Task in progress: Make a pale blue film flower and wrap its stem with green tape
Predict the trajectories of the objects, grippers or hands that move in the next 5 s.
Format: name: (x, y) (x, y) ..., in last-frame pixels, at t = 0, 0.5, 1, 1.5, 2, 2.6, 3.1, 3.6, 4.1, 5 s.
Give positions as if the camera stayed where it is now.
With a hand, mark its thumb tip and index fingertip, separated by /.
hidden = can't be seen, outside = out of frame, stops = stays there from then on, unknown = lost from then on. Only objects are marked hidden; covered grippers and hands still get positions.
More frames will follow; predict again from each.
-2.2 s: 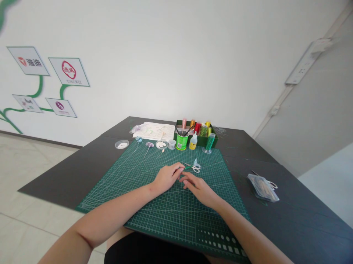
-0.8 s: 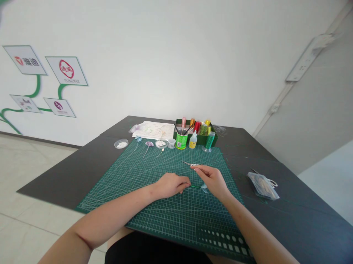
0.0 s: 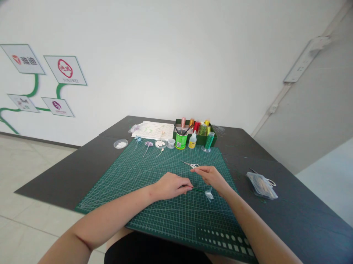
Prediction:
pale blue film flower with green stem: (208, 194) (207, 193) (208, 186) (201, 169) (199, 166) stops
left hand: (191, 189)/(192, 191) (190, 189)/(191, 189) (191, 184)/(194, 182) (188, 173)/(189, 173) (188, 172)/(188, 172) (188, 173)/(188, 170) (190, 172)/(186, 180) (190, 172)/(186, 180) (190, 174)/(183, 182) (188, 171)/(187, 181)
right hand: (193, 169)/(190, 172) (192, 170)/(190, 175) (192, 172)/(190, 178) (196, 165)/(198, 169) (186, 174)/(183, 170) (189, 171)/(188, 175) (188, 172)/(189, 176) (188, 172)/(187, 175) (188, 171)/(186, 174) (189, 171)/(189, 176)

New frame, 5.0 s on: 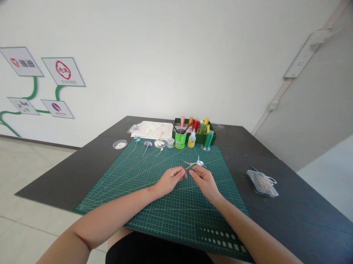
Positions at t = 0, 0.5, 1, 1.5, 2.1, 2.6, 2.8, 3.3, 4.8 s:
pale blue film flower with green stem: (199, 164) (193, 157) (198, 173) (203, 190) (206, 194) (207, 193) (208, 190) (204, 175) (195, 160)
left hand: (186, 170)/(186, 180) (182, 166)/(182, 174) (183, 176)/(183, 177) (187, 186)/(187, 191) (190, 189)/(189, 193) (190, 189)/(190, 192) (191, 187)/(191, 190) (187, 176)/(190, 179) (182, 167)/(187, 165)
right hand: (188, 170)/(188, 175) (186, 172)/(185, 176) (191, 171)/(186, 175) (195, 166)/(190, 167) (196, 165)/(192, 165) (196, 164)/(192, 165) (195, 164)/(192, 165) (192, 169)/(191, 172) (189, 171)/(181, 169)

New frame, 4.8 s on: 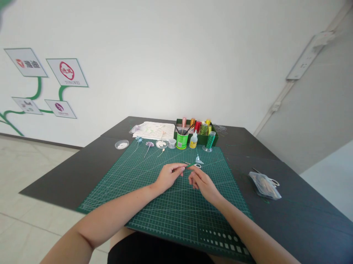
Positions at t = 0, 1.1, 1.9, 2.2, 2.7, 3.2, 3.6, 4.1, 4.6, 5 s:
pale blue film flower with green stem: (197, 161) (203, 189) (205, 189) (205, 189) (207, 189) (207, 187) (207, 186) (207, 183) (194, 159) (188, 153)
left hand: (185, 168)/(189, 167) (188, 186)/(192, 187) (189, 185)/(188, 193) (189, 185)/(189, 193) (191, 186)/(191, 192) (191, 185)/(191, 190) (190, 183)/(193, 183) (190, 180)/(192, 179) (181, 166)/(185, 163) (178, 162)/(180, 159)
right hand: (192, 172)/(183, 170) (196, 169)/(190, 171) (197, 167)/(191, 168) (197, 167)/(191, 167) (198, 164)/(193, 167) (198, 164)/(193, 166) (197, 165)/(192, 167) (195, 167)/(190, 170) (189, 174)/(186, 178) (198, 164)/(196, 165)

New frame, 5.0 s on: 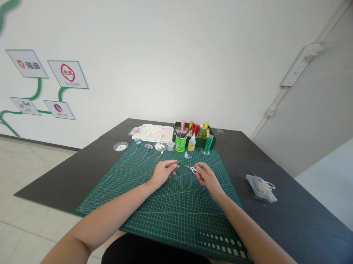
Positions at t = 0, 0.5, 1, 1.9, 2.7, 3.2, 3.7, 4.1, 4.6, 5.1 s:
pale blue film flower with green stem: (186, 155) (189, 159) (193, 163) (194, 169) (200, 189) (205, 200) (206, 194) (204, 188) (201, 176) (194, 164)
left hand: (177, 165)/(178, 161) (182, 168)/(181, 166) (183, 171)/(184, 169) (182, 175)/(185, 174) (186, 187)/(191, 187) (189, 197)/(193, 197) (190, 195)/(191, 193) (189, 191)/(189, 188) (187, 181)/(186, 180) (184, 174)/(183, 173)
right hand: (196, 166)/(194, 167) (195, 169)/(194, 163) (185, 178)/(183, 170) (188, 174)/(183, 179) (194, 171)/(188, 171) (192, 171)/(187, 171) (194, 168)/(189, 170) (193, 170)/(189, 173) (190, 178)/(188, 181) (189, 179)/(186, 183)

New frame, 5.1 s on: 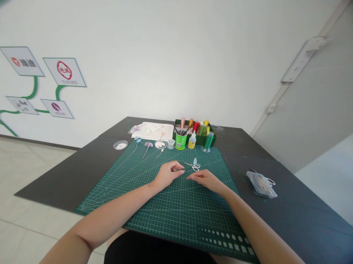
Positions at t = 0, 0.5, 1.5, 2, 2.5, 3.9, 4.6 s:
pale blue film flower with green stem: (195, 162) (192, 159) (190, 157) (192, 160) (193, 158) (200, 181) (206, 187)
left hand: (185, 172)/(183, 170) (184, 171)/(182, 168) (181, 167)/(181, 166) (183, 169)/(183, 168) (183, 168)/(183, 168) (184, 181)/(191, 179) (188, 185)/(195, 185)
right hand: (189, 177)/(186, 181) (190, 178)/(186, 181) (194, 166)/(192, 166) (195, 169)/(191, 160) (185, 174)/(180, 165) (190, 168)/(185, 170) (196, 162)/(191, 164)

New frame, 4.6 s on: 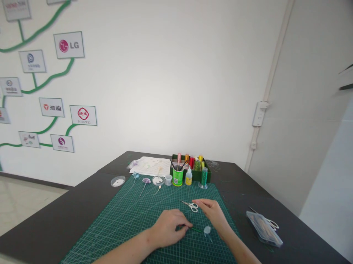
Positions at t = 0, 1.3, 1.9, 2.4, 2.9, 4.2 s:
pale blue film flower with green stem: (206, 230) (199, 208) (197, 204) (191, 194) (189, 193) (191, 198)
left hand: (187, 228)/(195, 229) (183, 212)/(187, 210) (182, 209)/(187, 208) (178, 201)/(182, 199) (177, 200)/(181, 199) (179, 203)/(182, 203)
right hand: (194, 200)/(190, 203) (190, 210)/(193, 219) (189, 211)/(197, 221) (193, 201)/(192, 208) (195, 200)/(196, 208) (182, 222)/(178, 230)

